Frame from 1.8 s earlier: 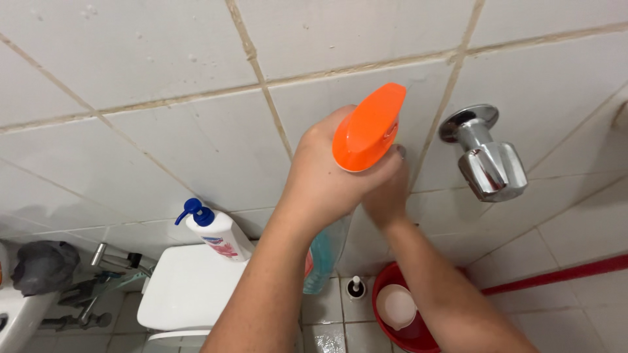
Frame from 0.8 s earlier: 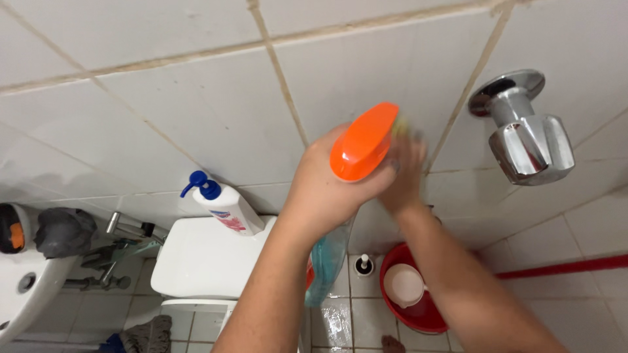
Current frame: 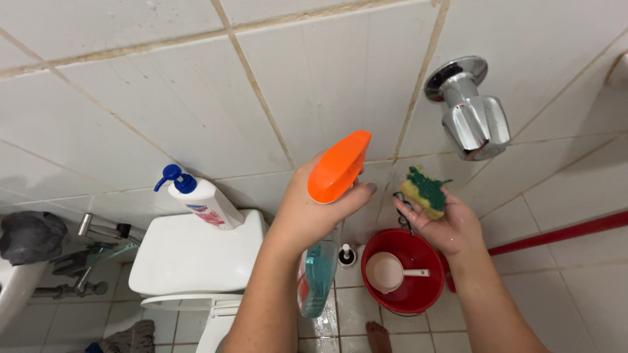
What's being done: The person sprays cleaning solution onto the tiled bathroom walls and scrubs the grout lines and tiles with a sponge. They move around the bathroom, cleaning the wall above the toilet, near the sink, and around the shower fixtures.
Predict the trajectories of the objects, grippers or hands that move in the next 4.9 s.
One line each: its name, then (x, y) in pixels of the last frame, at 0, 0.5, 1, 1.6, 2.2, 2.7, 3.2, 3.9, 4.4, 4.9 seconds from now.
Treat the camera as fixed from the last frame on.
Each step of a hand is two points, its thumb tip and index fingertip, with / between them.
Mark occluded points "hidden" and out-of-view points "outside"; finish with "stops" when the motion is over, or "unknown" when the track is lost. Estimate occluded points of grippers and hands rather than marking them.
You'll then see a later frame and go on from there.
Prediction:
spray bottle with orange trigger head: (333, 180) (389, 203) (365, 203) (488, 138) (471, 90) (523, 152) (559, 138) (546, 150) (545, 143) (543, 148)
yellow and green sponge: (425, 191) (429, 188) (429, 191) (578, 65) (531, 44) (477, 80) (474, 116) (539, 121) (550, 119) (561, 116)
left hand: (370, 190)/(357, 172) (414, 214)/(391, 186) (377, 213)/(362, 186) (544, 161)/(497, 137) (526, 112)/(502, 89) (562, 155)/(536, 142) (589, 136)/(574, 115) (568, 149)/(546, 144) (568, 147)/(554, 135) (566, 153)/(552, 142)
right hand: (443, 184)/(419, 175) (449, 191)/(425, 170) (459, 194)/(431, 179) (572, 79)/(588, 65) (519, 70)/(522, 63) (484, 111)/(493, 98) (504, 130)/(514, 121) (550, 119)/(559, 113) (600, 115)/(607, 111) (594, 115)/(609, 111)

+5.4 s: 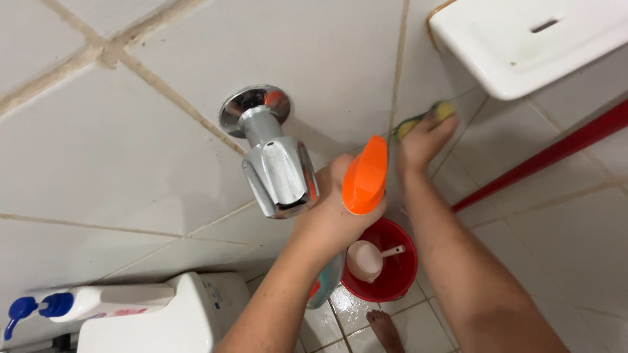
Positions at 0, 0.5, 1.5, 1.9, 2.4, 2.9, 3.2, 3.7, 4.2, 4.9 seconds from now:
spray bottle with orange trigger head: (364, 188) (350, 197) (317, 192) (332, 182) (360, 184) (373, 184) (384, 177) (399, 186) (410, 167) (320, 206)
yellow and green sponge: (424, 119) (369, 134) (351, 55) (401, 109) (425, 105) (404, 111) (420, 109) (447, 105) (473, 102) (396, 100)
left hand: (380, 189)/(371, 185) (371, 206)/(363, 176) (341, 199)/(332, 178) (357, 189)/(338, 166) (381, 190)/(363, 158) (388, 183)/(383, 160) (403, 193)/(392, 155) (410, 188)/(402, 174) (425, 179)/(417, 151) (336, 221)/(330, 187)
right hand: (411, 123)/(417, 116) (374, 118)/(382, 106) (350, 71)/(363, 62) (389, 108)/(402, 97) (418, 102)/(427, 95) (437, 96)/(441, 89) (468, 83)/(476, 71) (474, 82)/(478, 72) (460, 104)/(464, 93) (380, 119)/(411, 91)

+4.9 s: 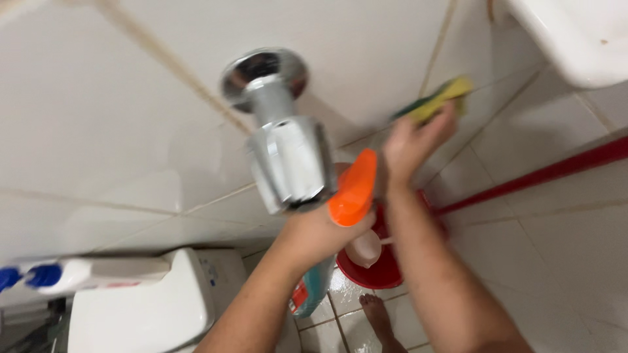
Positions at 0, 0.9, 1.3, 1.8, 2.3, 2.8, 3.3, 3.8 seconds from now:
spray bottle with orange trigger head: (351, 199) (69, 308) outside outside outside outside outside outside
yellow and green sponge: (436, 101) (198, 196) (95, 258) outside outside outside outside outside
left hand: (368, 217)/(364, 180) (95, 314)/(89, 289) outside outside outside outside outside outside
right hand: (415, 118)/(453, 93) (200, 201)/(188, 196) (106, 260)/(95, 252) outside outside outside outside outside

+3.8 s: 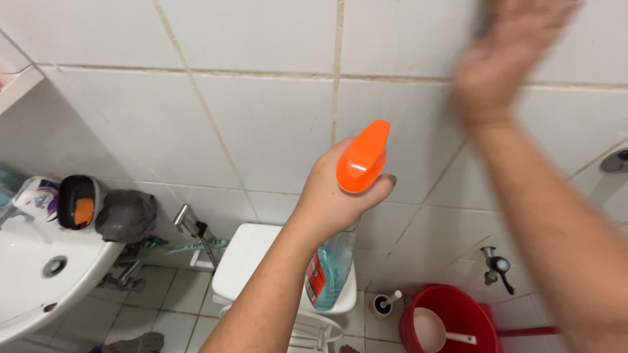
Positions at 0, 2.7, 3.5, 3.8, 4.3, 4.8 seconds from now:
spray bottle with orange trigger head: (359, 169) (107, 209) (82, 221) (73, 234) (82, 233) (102, 222)
yellow and green sponge: (489, 14) hidden hidden (190, 193) (135, 193) (149, 189)
left hand: (387, 181)/(374, 166) (140, 203)/(136, 195) (100, 218)/(102, 211) (90, 232)/(96, 224) (98, 231)/(100, 227) (118, 221)/(119, 217)

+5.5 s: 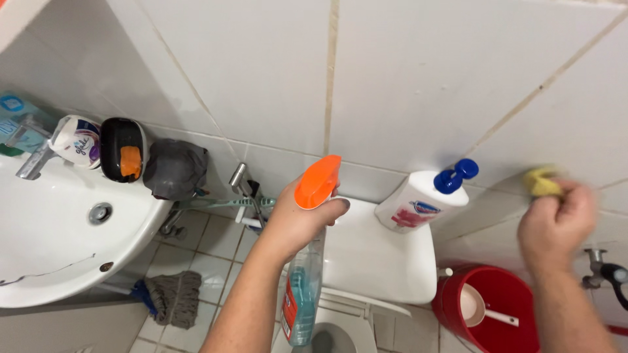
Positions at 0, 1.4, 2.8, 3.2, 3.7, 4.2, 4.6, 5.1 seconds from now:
spray bottle with orange trigger head: (315, 190) outside (102, 299) (294, 225) (351, 189) (389, 187) (435, 172) (449, 193)
yellow and green sponge: (543, 182) outside (208, 246) (513, 164) (454, 158) (453, 171) (397, 132) (498, 31)
white soap bottle with blue pump: (420, 203) outside (58, 207) stops
left hand: (342, 205)/(335, 191) outside (133, 296)/(117, 261) (319, 236)/(307, 227) (377, 198)/(362, 186) (419, 200)/(402, 188) (473, 191)/(462, 166) (482, 213)/(463, 200)
right hand: (545, 192)/(545, 181) outside (213, 233)/(202, 235) (516, 182)/(516, 170) (448, 159)/(466, 153) (455, 188)/(449, 182) (413, 161)/(407, 137) (502, 94)/(516, 59)

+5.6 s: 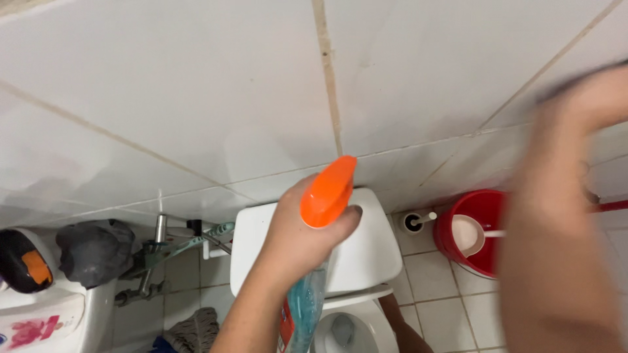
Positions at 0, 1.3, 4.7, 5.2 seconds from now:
spray bottle with orange trigger head: (325, 202) (418, 205) (148, 267) (123, 282)
yellow and green sponge: hidden (382, 180) (272, 192) (183, 213)
left hand: (357, 212)/(344, 203) (418, 209)/(410, 187) (158, 271)/(156, 252) (133, 289)/(130, 276)
right hand: (562, 64)/(574, 32) (402, 173)/(396, 172) (272, 194)/(265, 191) (195, 211)/(188, 213)

